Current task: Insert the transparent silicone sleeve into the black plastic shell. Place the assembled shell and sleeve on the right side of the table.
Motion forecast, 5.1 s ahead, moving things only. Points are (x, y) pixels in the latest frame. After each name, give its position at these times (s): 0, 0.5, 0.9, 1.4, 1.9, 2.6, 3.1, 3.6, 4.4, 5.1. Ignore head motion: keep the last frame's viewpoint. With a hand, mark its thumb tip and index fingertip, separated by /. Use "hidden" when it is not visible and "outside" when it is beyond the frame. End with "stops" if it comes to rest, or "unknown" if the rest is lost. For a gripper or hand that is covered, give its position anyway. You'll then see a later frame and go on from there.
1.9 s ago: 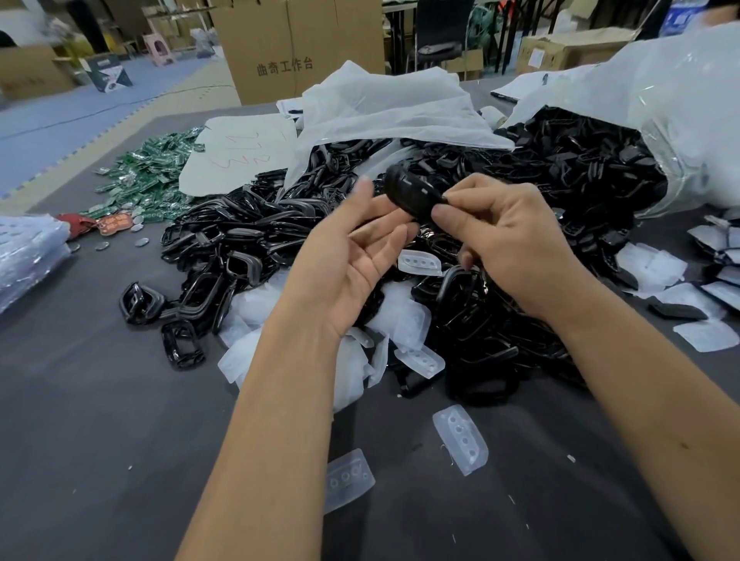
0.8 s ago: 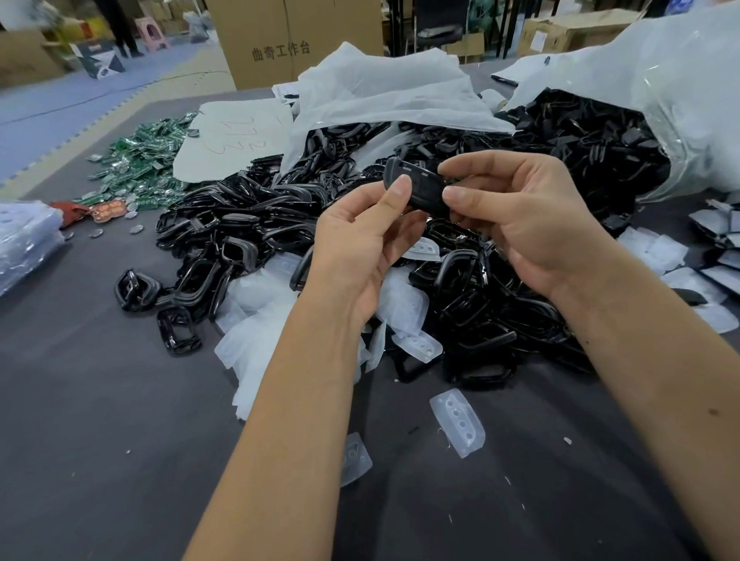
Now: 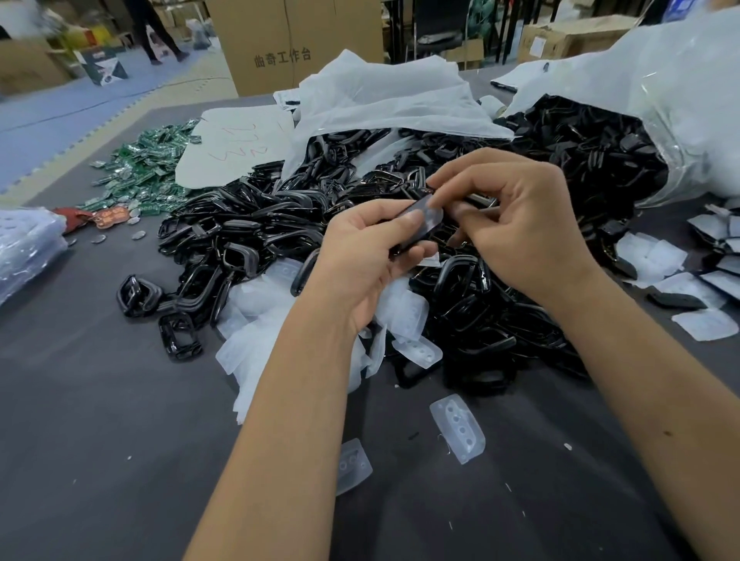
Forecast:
black plastic shell with sleeve: (416, 223) (418, 218) (428, 214) (432, 212) (435, 208) (425, 215) (417, 217) (418, 186) (425, 206) (696, 231)
left hand: (419, 220)/(427, 216) (419, 222)/(431, 205) (416, 217)/(436, 200) (426, 221)/(433, 204) (423, 218)/(428, 206) (425, 223)/(418, 225) (398, 217)/(397, 227) (401, 197)/(406, 189) (407, 218)/(414, 197) (670, 246)/(683, 233)
right hand: (461, 210)/(434, 212) (439, 201)/(435, 199) (448, 208)/(444, 193) (443, 206)/(438, 194) (455, 198)/(434, 192) (441, 209)/(437, 202) (426, 226)/(414, 209) (437, 193)/(432, 196) (450, 219)/(436, 210) (734, 240)/(693, 225)

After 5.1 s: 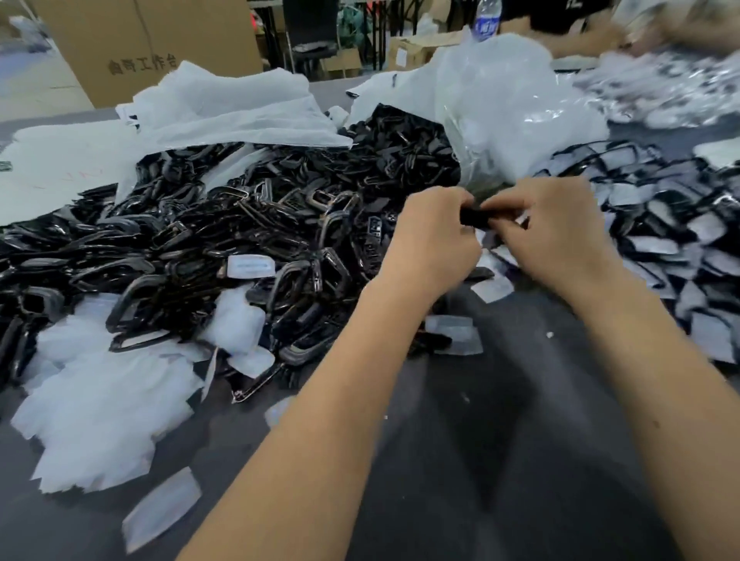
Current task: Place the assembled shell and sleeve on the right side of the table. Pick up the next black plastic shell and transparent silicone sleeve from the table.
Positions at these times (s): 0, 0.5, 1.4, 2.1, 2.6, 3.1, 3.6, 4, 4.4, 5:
black plastic shell with sleeve: (474, 216) (517, 225) hidden hidden hidden hidden hidden hidden hidden hidden
black plastic shell: hidden hidden hidden (235, 243) (236, 238) (214, 233) (223, 217) (246, 213) (260, 229) (257, 238)
left hand: (458, 230)/(468, 218) (466, 246)/(480, 237) (304, 275)/(280, 260) (210, 236)/(212, 218) (222, 241)/(227, 218) (226, 239)/(216, 219) (206, 230)/(195, 219) (220, 227)/(217, 213) (239, 242)/(234, 228) (239, 245)/(236, 230)
right hand: (497, 220)/(471, 212) (550, 222)/(524, 218) (337, 235)/(364, 232) (265, 233)/(277, 222) (269, 234)/(267, 213) (285, 228)/(269, 222) (289, 225)/(274, 210) (277, 222)/(275, 209) (281, 217)/(266, 223) (266, 240)/(272, 243)

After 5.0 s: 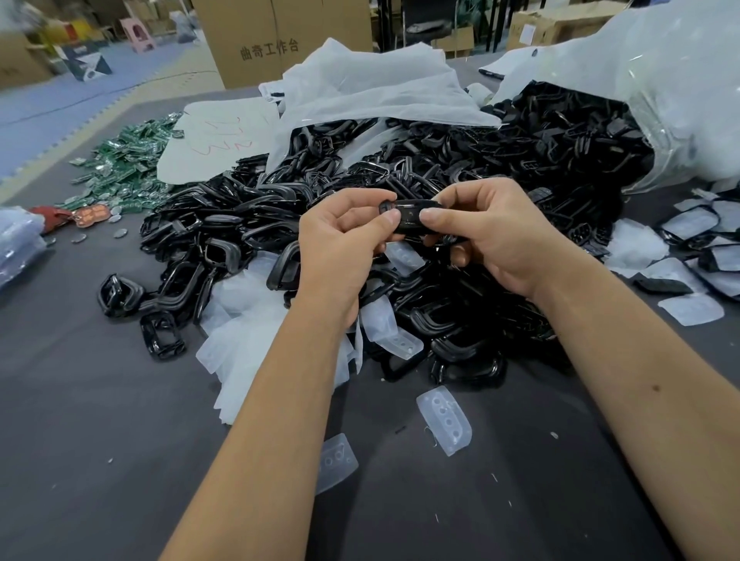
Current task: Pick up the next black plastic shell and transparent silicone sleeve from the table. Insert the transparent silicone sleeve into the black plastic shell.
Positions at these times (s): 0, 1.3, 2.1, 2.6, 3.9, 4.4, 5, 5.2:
black plastic shell: (412, 216) (402, 205) (338, 192) (361, 201) (382, 209) (393, 205) stops
transparent silicone sleeve: (405, 257) (405, 257) (398, 250) (403, 196) (401, 205) (397, 204) stops
left hand: (392, 222)/(392, 206) (393, 207)/(393, 198) (337, 196)/(329, 186) (362, 208)/(357, 190) (360, 189)/(392, 192) (374, 198)/(395, 188) (385, 206)/(390, 184) (384, 204)/(388, 182)
right hand: (420, 219)/(428, 223) (409, 205)/(418, 210) (391, 251)/(405, 249) (410, 198)/(406, 194) (411, 190)/(419, 193) (408, 189)/(431, 195) (408, 188)/(428, 196) (417, 193)/(428, 195)

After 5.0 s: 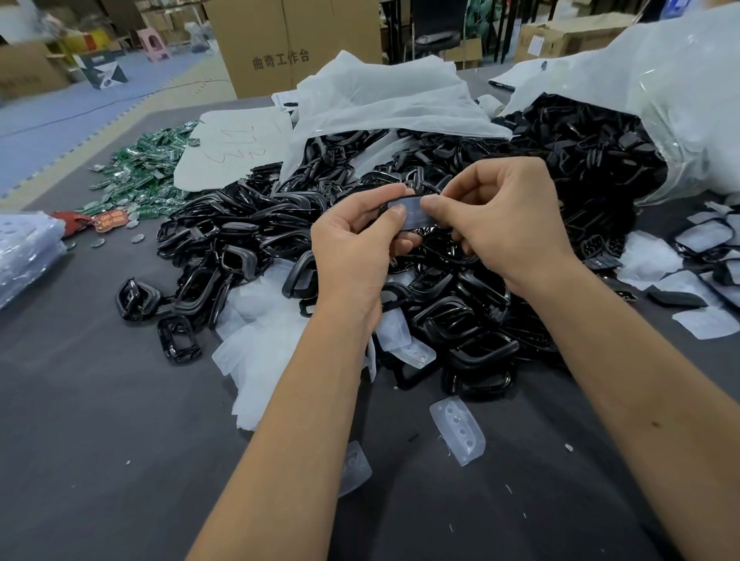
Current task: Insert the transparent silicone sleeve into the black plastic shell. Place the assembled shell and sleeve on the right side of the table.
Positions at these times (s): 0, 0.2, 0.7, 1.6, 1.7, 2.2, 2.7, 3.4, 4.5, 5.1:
black plastic shell: (409, 214) (410, 211) (415, 210) (412, 208) (408, 204) (415, 207) (395, 203) (400, 199) (440, 228) (485, 253)
transparent silicone sleeve: (412, 214) (414, 211) (416, 212) (416, 208) (411, 204) (417, 209) (399, 203) hidden hidden hidden
left hand: (400, 216)/(405, 195) (399, 214)/(404, 193) (402, 214)/(410, 194) (402, 215)/(404, 194) (396, 210)/(399, 190) (406, 206)/(408, 189) (393, 207)/(390, 191) (387, 192)/(388, 196) (421, 234)/(418, 213) (450, 270)/(476, 242)
right hand: (423, 199)/(442, 207) (431, 204)/(443, 206) (426, 207)/(429, 209) (441, 194)/(418, 201) (447, 185)/(419, 202) (425, 196)/(423, 217) (432, 213)/(415, 186) (431, 209)/(416, 196) (472, 234)/(449, 196) (521, 247)/(479, 246)

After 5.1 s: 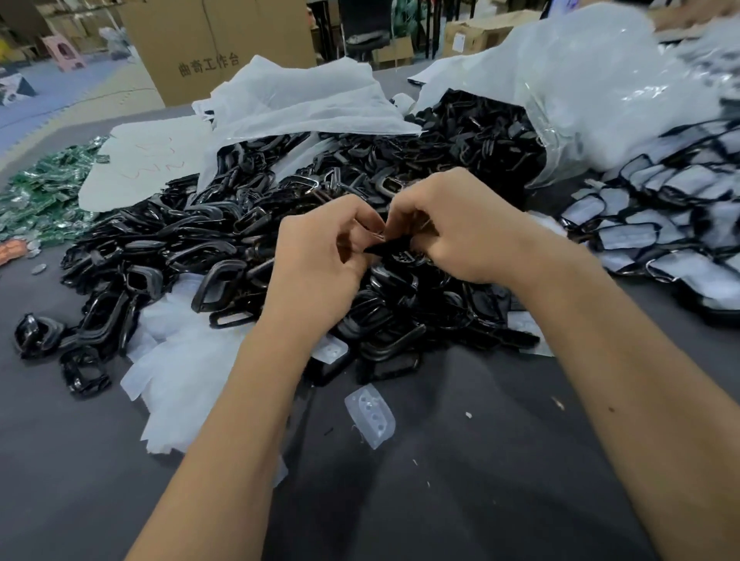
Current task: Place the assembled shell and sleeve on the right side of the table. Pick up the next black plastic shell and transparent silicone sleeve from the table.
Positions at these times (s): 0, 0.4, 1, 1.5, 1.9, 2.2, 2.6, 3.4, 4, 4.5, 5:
black plastic shell: (391, 245) (559, 224) hidden hidden hidden hidden hidden hidden hidden hidden hidden
black plastic shell: hidden hidden hidden hidden hidden hidden (314, 248) (307, 231) (296, 220) (305, 217) (319, 219)
black button insert: hidden hidden hidden hidden hidden hidden hidden (351, 235) (341, 220) (342, 214) (334, 206)
left hand: (363, 265)/(379, 236) (514, 238)/(545, 213) (463, 235)/(484, 226) (352, 271)/(346, 246) (331, 242)/(321, 225) (282, 198)/(287, 214) (319, 246)/(314, 233) (302, 240)/(307, 202) (290, 207)/(286, 211) (285, 226)/(284, 213) (315, 227)/(315, 219)
right hand: (422, 237)/(384, 239) (599, 231)/(563, 226) (613, 204)/(560, 206) (404, 248)/(390, 231) (405, 231)/(391, 233) (378, 225)/(372, 224) (373, 270)/(385, 266) (352, 240)/(363, 231) (344, 230)/(345, 210) (346, 208)/(354, 211) (325, 223)/(336, 204)

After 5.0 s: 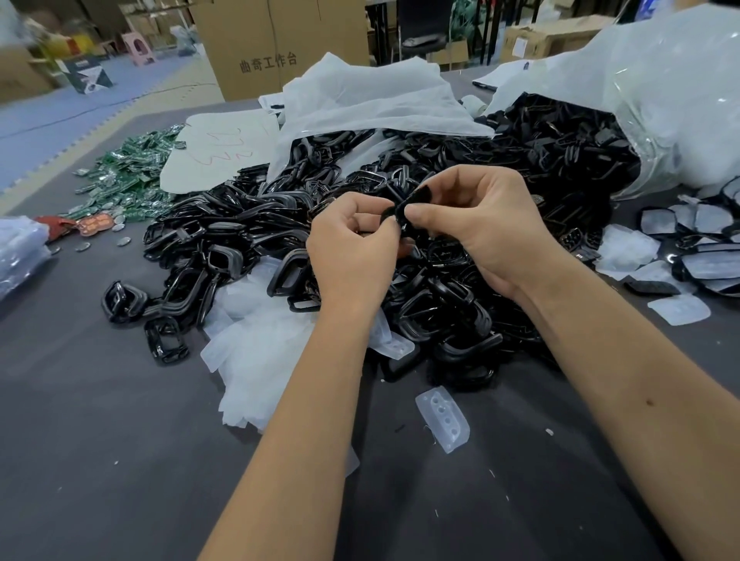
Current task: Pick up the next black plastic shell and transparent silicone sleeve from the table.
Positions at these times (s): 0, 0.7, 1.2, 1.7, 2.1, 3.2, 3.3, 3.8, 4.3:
black plastic shell: (395, 215) (394, 219) (389, 224) (400, 222) (396, 212) (345, 213) (343, 214) (350, 212) (362, 213)
black button insert: (416, 202) (412, 195) (404, 213) (407, 221) (400, 212) hidden hidden hidden hidden
transparent silicone sleeve: (380, 332) (380, 332) (380, 332) (380, 332) (380, 332) (363, 312) (370, 306) (421, 254) (433, 196)
left hand: (391, 223)/(392, 214) (372, 232)/(380, 218) (372, 233)/(385, 217) (390, 225)/(393, 214) (390, 220)/(385, 208) (345, 221)/(325, 207) (344, 220)/(325, 208) (351, 216)/(333, 206) (362, 219)/(344, 208)
right hand: (405, 219)/(419, 201) (421, 185)/(418, 185) (416, 202)/(413, 201) (412, 212)/(415, 212) (404, 213)/(420, 213) (355, 321)/(373, 308) (366, 308)/(383, 303) (426, 252)/(432, 245) (437, 185)/(456, 194)

